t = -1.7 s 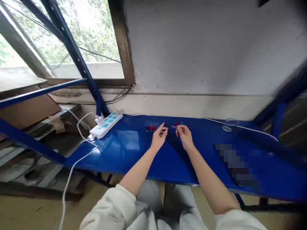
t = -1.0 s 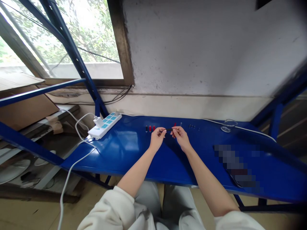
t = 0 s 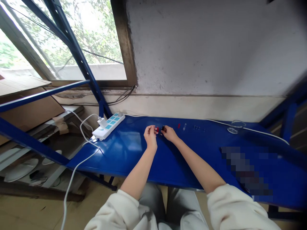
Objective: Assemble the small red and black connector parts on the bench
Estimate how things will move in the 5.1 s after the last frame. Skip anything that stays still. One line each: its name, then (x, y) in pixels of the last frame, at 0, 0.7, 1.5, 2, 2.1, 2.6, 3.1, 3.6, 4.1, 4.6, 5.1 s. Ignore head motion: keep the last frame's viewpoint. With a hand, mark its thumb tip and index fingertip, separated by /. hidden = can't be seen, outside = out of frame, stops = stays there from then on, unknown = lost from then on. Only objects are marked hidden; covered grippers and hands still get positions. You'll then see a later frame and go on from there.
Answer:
red connector sleeve: (179, 126) (179, 126) (179, 126) (175, 128) (176, 130) (173, 133) (170, 129) (171, 129) (174, 128) (170, 130) (166, 129)
clear plastic tube: (185, 126) (185, 126) hidden hidden hidden hidden (174, 129) hidden hidden hidden hidden
left hand: (153, 126)/(154, 127) (156, 127)/(158, 128) (175, 139)/(175, 142) (173, 137)/(174, 127) (172, 137)/(175, 127) (170, 136)/(172, 131) (167, 131)/(166, 130) (168, 132)/(168, 128) (171, 135)/(172, 126) (160, 128)/(161, 125) (160, 128)/(161, 127)
right hand: (162, 131)/(162, 131) (163, 133)/(163, 131) (178, 129)/(181, 128) (175, 129)/(175, 128) (177, 131)/(175, 129) (175, 133)/(171, 132) (175, 131)/(173, 130) (176, 131)/(173, 128) (175, 132)/(174, 125) (168, 133)/(169, 134) (165, 132)/(165, 132)

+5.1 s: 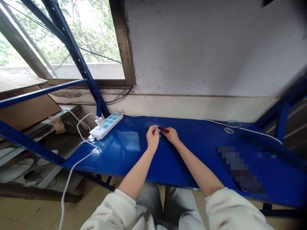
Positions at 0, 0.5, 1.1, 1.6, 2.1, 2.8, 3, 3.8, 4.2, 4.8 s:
red connector sleeve: (164, 128) (164, 129) (164, 129) (164, 129) (166, 130) (169, 131) (172, 134) (168, 130) (169, 134) (168, 137)
left hand: (158, 128)/(158, 127) (164, 133)/(165, 136) (164, 134)/(164, 137) (164, 133)/(164, 136) (167, 134)/(165, 123) (165, 131)/(167, 129) (168, 133)/(169, 131) (164, 128)/(164, 129) (167, 130)/(167, 132) (167, 132)/(168, 134)
right hand: (163, 132)/(163, 132) (173, 134)/(173, 133) (176, 133)/(174, 134) (176, 134)/(174, 134) (176, 133)/(173, 134) (175, 131)/(174, 133) (176, 129)/(174, 138) (177, 129)/(177, 134) (172, 132)/(172, 135) (167, 138)/(169, 141)

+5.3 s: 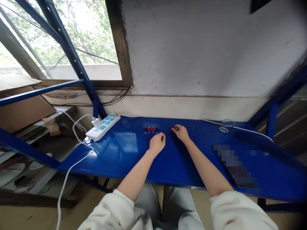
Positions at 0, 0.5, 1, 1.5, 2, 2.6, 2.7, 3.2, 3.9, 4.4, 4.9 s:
black connector sleeve: (157, 130) (157, 130) (157, 130) hidden hidden (163, 130) (163, 130) (163, 130) (162, 131) (162, 131) (160, 129)
left hand: (164, 136)/(165, 138) (165, 137)/(166, 139) (163, 136)/(162, 128) (159, 132)/(159, 129) (160, 136)/(163, 130) (165, 131)/(165, 130) (165, 130)/(164, 130) (163, 129)/(163, 130) (159, 128)/(160, 136) (158, 127)/(159, 134) (163, 130)/(162, 130)
right hand: (173, 129)/(174, 129) (171, 128)/(171, 128) (173, 130)/(174, 128) (168, 132)/(166, 132) (167, 136)/(164, 133) (168, 131)/(167, 134) (167, 130)/(167, 136) (170, 128)/(169, 135) (167, 129)/(166, 133) (166, 132)/(165, 130) (167, 134)/(166, 134)

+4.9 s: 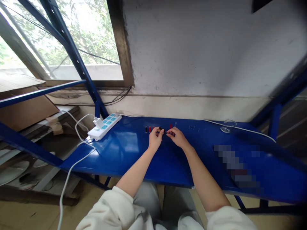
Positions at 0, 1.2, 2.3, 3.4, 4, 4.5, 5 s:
red connector sleeve: (154, 129) (154, 129) (154, 129) (165, 129) (163, 130) (160, 128) (170, 130)
black connector sleeve: (160, 129) (171, 128) stops
clear plastic tube: (166, 132) (175, 129) stops
clear plastic tube: hidden hidden hidden hidden hidden (168, 134) (176, 132)
left hand: (163, 130)/(162, 129) (171, 130)/(170, 131) (162, 133)/(159, 123) (163, 128)/(164, 128) (162, 127)/(162, 127) (163, 129)/(163, 129) (172, 133)/(171, 133)
right hand: (168, 134)/(167, 134) (175, 131)/(175, 132) (173, 131)/(173, 133) (169, 127)/(170, 134) (165, 131)/(166, 131) (170, 138)/(170, 138) (176, 134)/(176, 135)

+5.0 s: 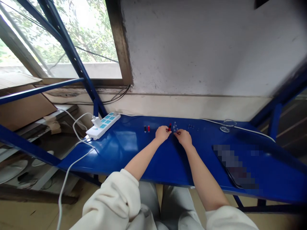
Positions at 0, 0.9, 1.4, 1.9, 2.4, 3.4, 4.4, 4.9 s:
red connector sleeve: (149, 128) (149, 128) (154, 131) (160, 132) (160, 131) (164, 129) (163, 129) (157, 126)
left hand: (171, 132)/(170, 132) (158, 132)/(152, 123) (155, 129)/(158, 129) (160, 131)/(161, 130) (160, 131)/(161, 130) (163, 128)/(163, 128) (161, 127)/(161, 127) (160, 128)/(159, 128)
right hand: (175, 133)/(175, 134) (174, 136)/(177, 138) (170, 137)/(173, 142) (180, 136)/(180, 135) (176, 135)/(176, 133) (171, 127)/(170, 136) (166, 131)/(166, 130) (173, 140)/(174, 140)

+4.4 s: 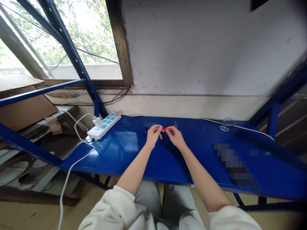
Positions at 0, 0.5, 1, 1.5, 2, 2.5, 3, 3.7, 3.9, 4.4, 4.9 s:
black connector sleeve: (146, 128) (146, 128) (146, 128) (146, 128) (152, 129) (159, 129) (161, 129) (160, 130) (159, 130) (157, 129) (160, 129)
red connector sleeve: (164, 128) (158, 126) (170, 130) (170, 132) (170, 133) hidden hidden hidden hidden hidden hidden
left hand: (162, 126)/(162, 127) (161, 127)/(159, 127) (171, 133)/(170, 132) (171, 135)/(169, 133) (148, 125)/(146, 121) (158, 126)/(159, 126) (161, 128)/(162, 127) (158, 125)/(158, 133) (157, 124)/(156, 133) (155, 123)/(154, 133) (159, 125)/(160, 129)
right hand: (167, 130)/(166, 130) (174, 139)/(174, 139) (176, 135)/(177, 135) (176, 136)/(177, 135) (177, 138)/(177, 139) (166, 130)/(165, 135) (167, 129)/(166, 135) (165, 130)/(164, 134) (165, 131)/(162, 134) (164, 132)/(161, 131) (163, 133)/(162, 131)

